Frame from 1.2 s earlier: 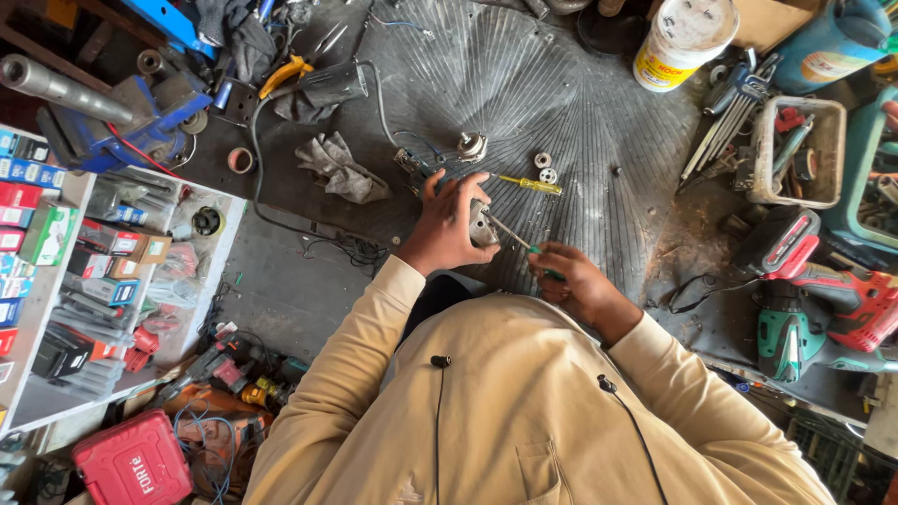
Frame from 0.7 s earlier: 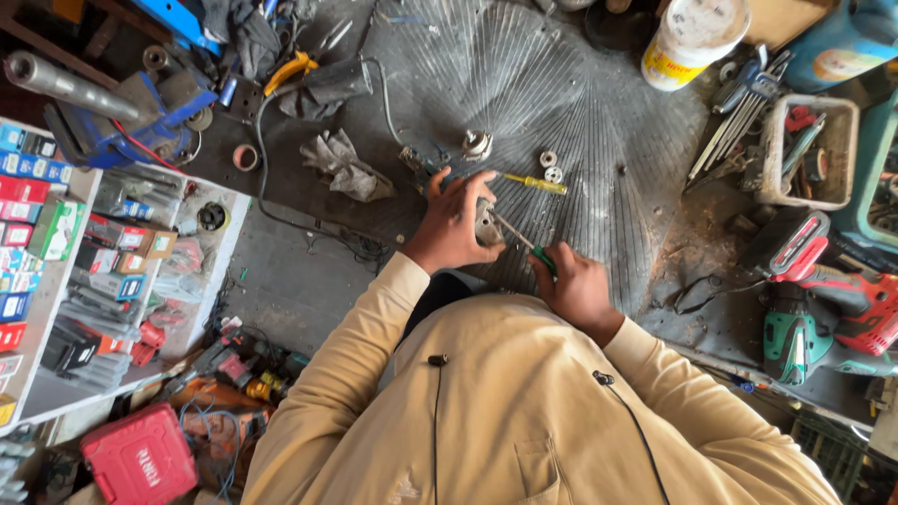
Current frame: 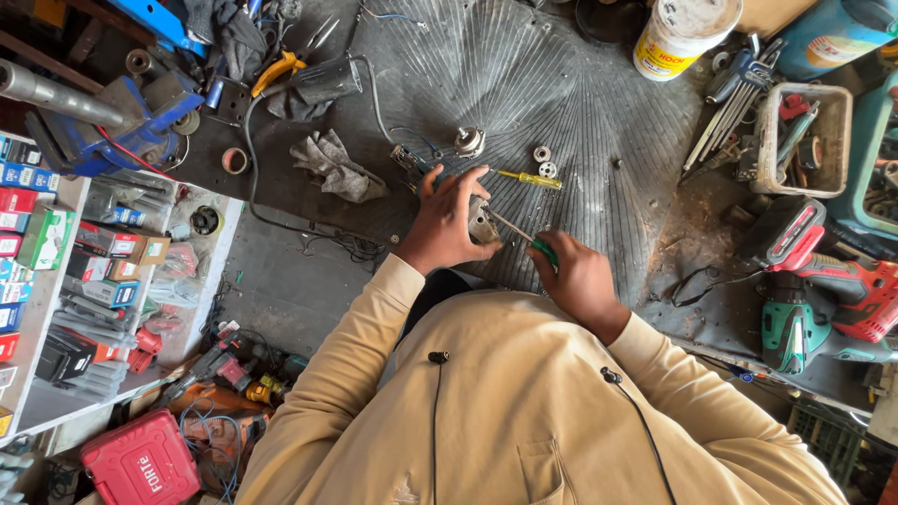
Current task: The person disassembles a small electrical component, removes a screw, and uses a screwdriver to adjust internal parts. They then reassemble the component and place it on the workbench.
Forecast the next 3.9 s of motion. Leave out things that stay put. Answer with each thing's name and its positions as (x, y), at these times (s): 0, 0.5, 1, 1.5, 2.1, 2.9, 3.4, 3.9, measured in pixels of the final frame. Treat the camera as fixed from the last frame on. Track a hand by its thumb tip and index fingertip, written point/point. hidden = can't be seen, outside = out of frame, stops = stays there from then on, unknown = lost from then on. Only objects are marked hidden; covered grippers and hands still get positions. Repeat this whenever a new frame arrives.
green-handled screwdriver: (529, 240) (520, 239) (522, 238) (592, 233) (608, 214) stops
blue angle grinder body: (446, 194) (441, 181) (442, 179) (421, 177) (390, 156) stops
round metal gear and spindle assembly: (469, 140) (469, 140) (469, 140) (469, 140) (484, 161) (486, 203) (470, 204) (470, 200)
grey cloth rag: (337, 167) (337, 167) (337, 167) (337, 167) (337, 167) (355, 167) (457, 194) (459, 201)
left hand: (499, 247)/(484, 168) (503, 250)/(489, 174) (505, 252)/(495, 168) (453, 185)/(447, 156) (477, 159)/(485, 153) (372, 180)/(357, 164) (446, 218)/(457, 182) (457, 206)/(469, 190)
right hand: (530, 253)/(541, 240) (526, 255)/(527, 244) (527, 249)/(525, 244) (596, 247)/(602, 227) (499, 224)/(516, 200) (485, 228)/(493, 206) (467, 229)/(480, 204) (474, 218)/(492, 211)

